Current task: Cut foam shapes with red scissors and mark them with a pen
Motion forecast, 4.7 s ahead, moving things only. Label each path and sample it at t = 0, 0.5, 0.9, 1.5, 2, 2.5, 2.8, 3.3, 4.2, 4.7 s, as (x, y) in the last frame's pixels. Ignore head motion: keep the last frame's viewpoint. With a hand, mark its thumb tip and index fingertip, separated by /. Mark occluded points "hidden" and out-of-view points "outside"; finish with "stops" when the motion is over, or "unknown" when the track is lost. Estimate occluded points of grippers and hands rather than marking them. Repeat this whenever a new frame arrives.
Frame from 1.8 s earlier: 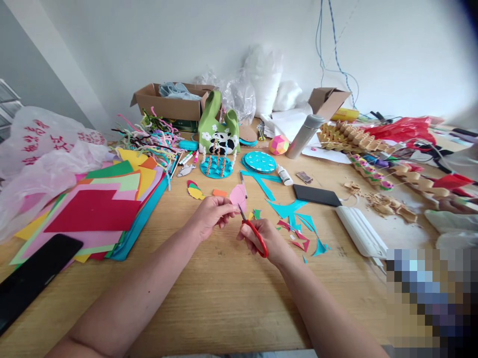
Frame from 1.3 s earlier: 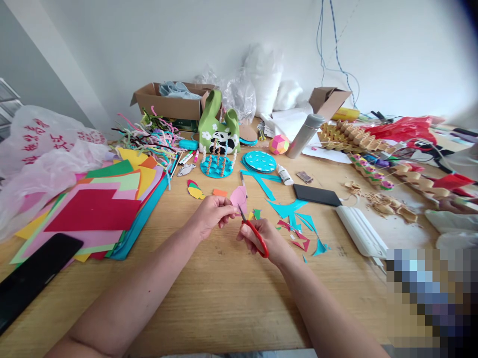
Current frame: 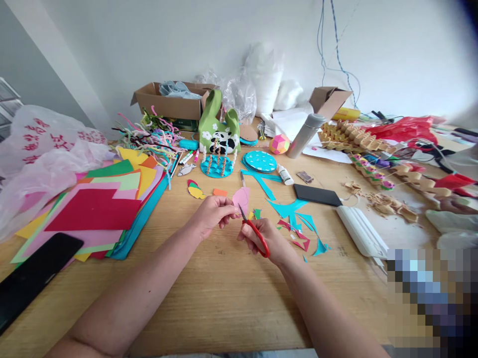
small pink foam piece: (240, 200) (234, 206) (234, 203) (238, 208) (238, 211) (238, 211) stops
left hand: (239, 210)/(238, 214) (240, 201)/(236, 205) (236, 202)/(234, 203) (241, 211)/(237, 210) (242, 211)/(239, 213) (242, 211)/(240, 214) (243, 212)/(240, 214) (242, 211)/(240, 214) (242, 212)/(241, 213) (242, 213)/(243, 216)
right hand: (236, 229)/(242, 243) (234, 235)/(241, 248) (240, 227)/(242, 246) (245, 224)/(241, 244) (244, 225)/(241, 245) (243, 225)/(241, 245) stops

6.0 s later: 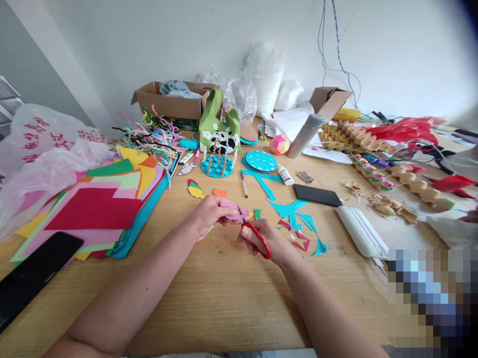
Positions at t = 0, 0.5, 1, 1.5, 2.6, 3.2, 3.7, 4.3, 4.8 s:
right hand: (236, 232)/(242, 246) (238, 230)/(242, 245) (239, 228)/(241, 244) (239, 227)/(241, 244) (246, 223)/(241, 244) (249, 221)/(240, 243) (248, 222)/(240, 242) stops

